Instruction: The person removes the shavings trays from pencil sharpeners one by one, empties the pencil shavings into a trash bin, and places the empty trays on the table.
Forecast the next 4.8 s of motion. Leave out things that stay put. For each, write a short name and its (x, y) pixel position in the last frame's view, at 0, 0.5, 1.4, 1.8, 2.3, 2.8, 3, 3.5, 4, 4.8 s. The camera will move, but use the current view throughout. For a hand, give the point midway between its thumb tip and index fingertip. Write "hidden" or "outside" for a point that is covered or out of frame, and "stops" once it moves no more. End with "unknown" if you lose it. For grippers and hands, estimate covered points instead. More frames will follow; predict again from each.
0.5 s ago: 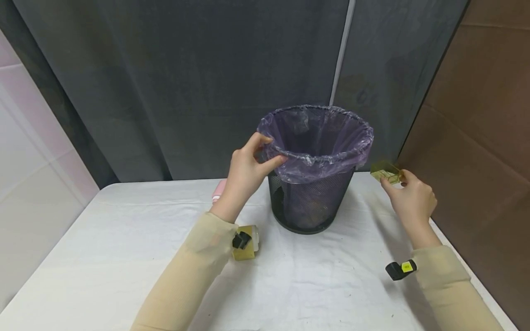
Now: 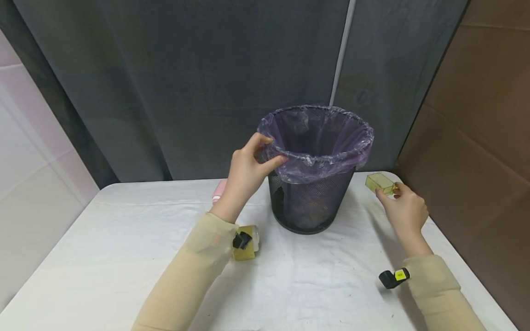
transparent yellow shavings tray: (381, 184) (377, 194) (373, 207) stops
left hand: (268, 151) (268, 151) (268, 151) (268, 151) (268, 151) (268, 151) (267, 150) (248, 149) (224, 159) (203, 186)
right hand: (374, 185) (369, 195) (365, 209) (365, 213) stops

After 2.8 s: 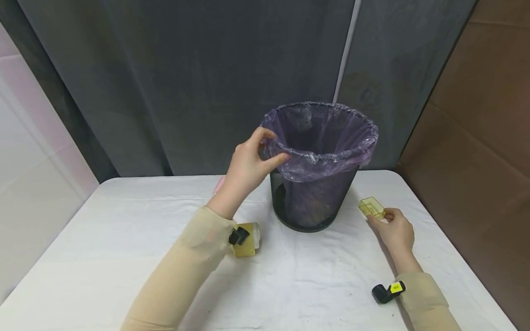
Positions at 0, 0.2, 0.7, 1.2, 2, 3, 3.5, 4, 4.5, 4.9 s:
pink pencil sharpener: (219, 185) (219, 185) (219, 185) (219, 185) (219, 185) (219, 185) (226, 192) stops
left hand: (270, 148) (269, 147) (251, 145) (225, 156) (204, 182) (210, 187) (212, 189) (212, 190) (210, 190) (207, 188)

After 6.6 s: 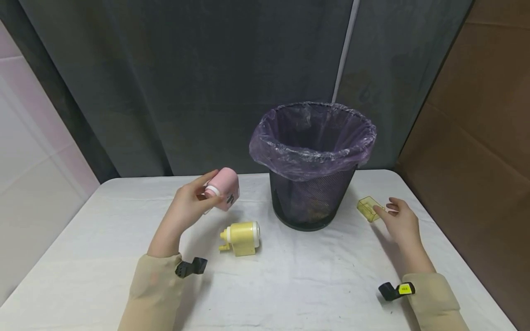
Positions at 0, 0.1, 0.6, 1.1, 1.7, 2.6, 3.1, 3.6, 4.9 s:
pink pencil sharpener: (224, 188) (225, 188) (230, 188) (234, 190) (247, 201) (264, 221) (275, 232) (282, 237) (291, 219)
left hand: (209, 184) (209, 184) (212, 185) (216, 187) (228, 198) (245, 217) (255, 227) (262, 232) (270, 211)
right hand: (371, 201) (371, 199) (371, 190) (373, 186) (362, 194) (325, 218) (309, 231) (295, 239) (292, 225)

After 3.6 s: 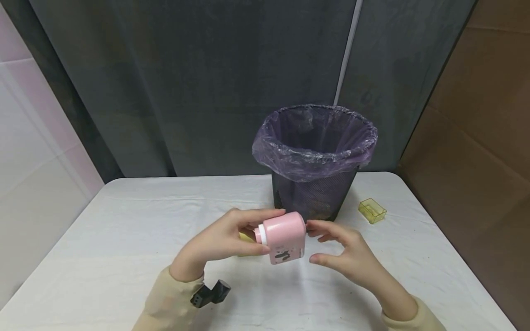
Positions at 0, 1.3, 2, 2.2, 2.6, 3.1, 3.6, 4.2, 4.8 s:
pink pencil sharpener: (284, 236) (293, 219) (290, 208) (290, 210) (290, 213) (290, 214) (288, 214) (283, 215) (254, 202)
transparent pink shavings tray: hidden hidden hidden hidden hidden hidden (307, 232) (305, 227) (307, 216)
left hand: (265, 231) (273, 211) (278, 205) (278, 208) (278, 212) (277, 212) (274, 213) (271, 214) (245, 201)
right hand: (297, 239) (294, 225) (293, 215) (294, 218) (295, 221) (294, 222) (293, 223) (293, 223) (305, 217)

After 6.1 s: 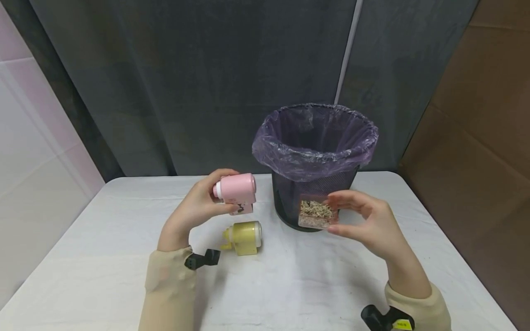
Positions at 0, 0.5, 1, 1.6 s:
transparent pink shavings tray: (319, 212) (328, 208) (337, 202) (349, 195)
right hand: (316, 213) (328, 210) (336, 205) (347, 198)

